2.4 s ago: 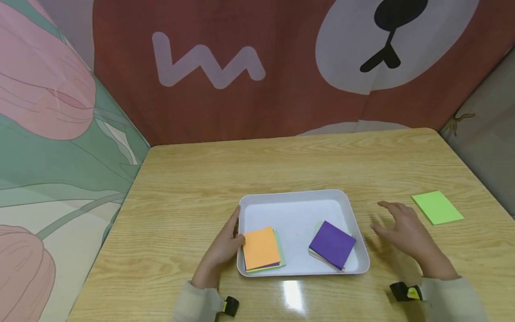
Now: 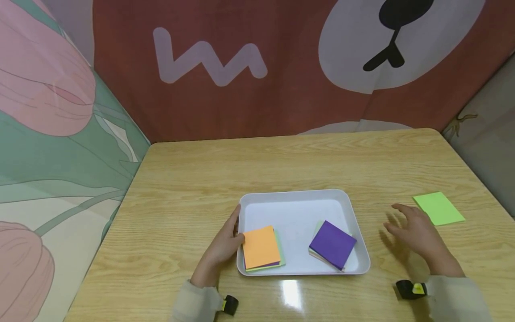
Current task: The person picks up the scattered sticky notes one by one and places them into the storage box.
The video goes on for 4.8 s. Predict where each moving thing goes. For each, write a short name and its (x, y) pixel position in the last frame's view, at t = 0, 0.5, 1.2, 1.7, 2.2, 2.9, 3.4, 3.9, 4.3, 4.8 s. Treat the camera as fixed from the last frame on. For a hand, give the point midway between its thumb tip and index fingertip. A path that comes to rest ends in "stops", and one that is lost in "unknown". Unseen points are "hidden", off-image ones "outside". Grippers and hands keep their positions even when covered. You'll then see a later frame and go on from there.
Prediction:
right hand: (392, 216) (395, 215) (403, 215) (408, 216) (415, 217) (419, 218) (423, 217) (426, 216) (430, 214) (440, 212)

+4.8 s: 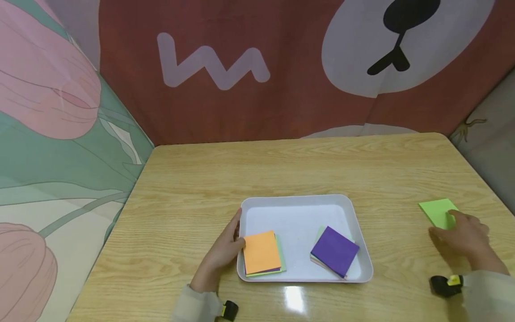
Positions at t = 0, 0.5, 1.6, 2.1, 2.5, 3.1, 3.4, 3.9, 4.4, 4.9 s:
lime green sticky note pad: (444, 215) (443, 214) (435, 227) (434, 228) (436, 230) (432, 229) (427, 226) (422, 223) (412, 220) (399, 218)
right hand: (447, 219) (449, 217) (436, 219) (434, 219) (436, 223) (432, 222) (428, 220) (424, 217) (413, 216) (398, 215)

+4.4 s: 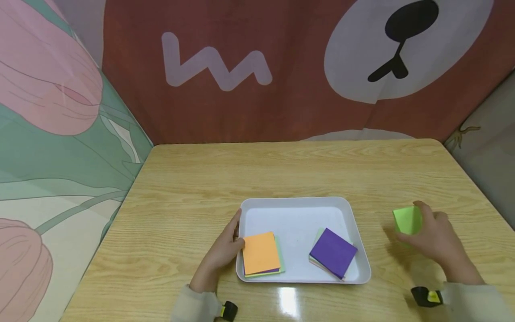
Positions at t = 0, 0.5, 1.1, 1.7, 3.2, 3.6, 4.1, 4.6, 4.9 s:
lime green sticky note pad: (410, 223) (397, 220) (385, 218) (375, 221) (347, 229) (341, 233) (336, 236) (333, 240) (331, 242)
right hand: (410, 219) (395, 218) (386, 215) (373, 216) (347, 228) (341, 231) (336, 236) (334, 240) (332, 243)

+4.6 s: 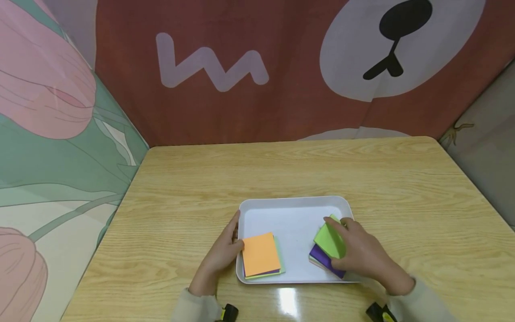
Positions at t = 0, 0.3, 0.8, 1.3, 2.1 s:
right hand: (333, 240) (331, 242) (328, 245) (328, 249) unknown

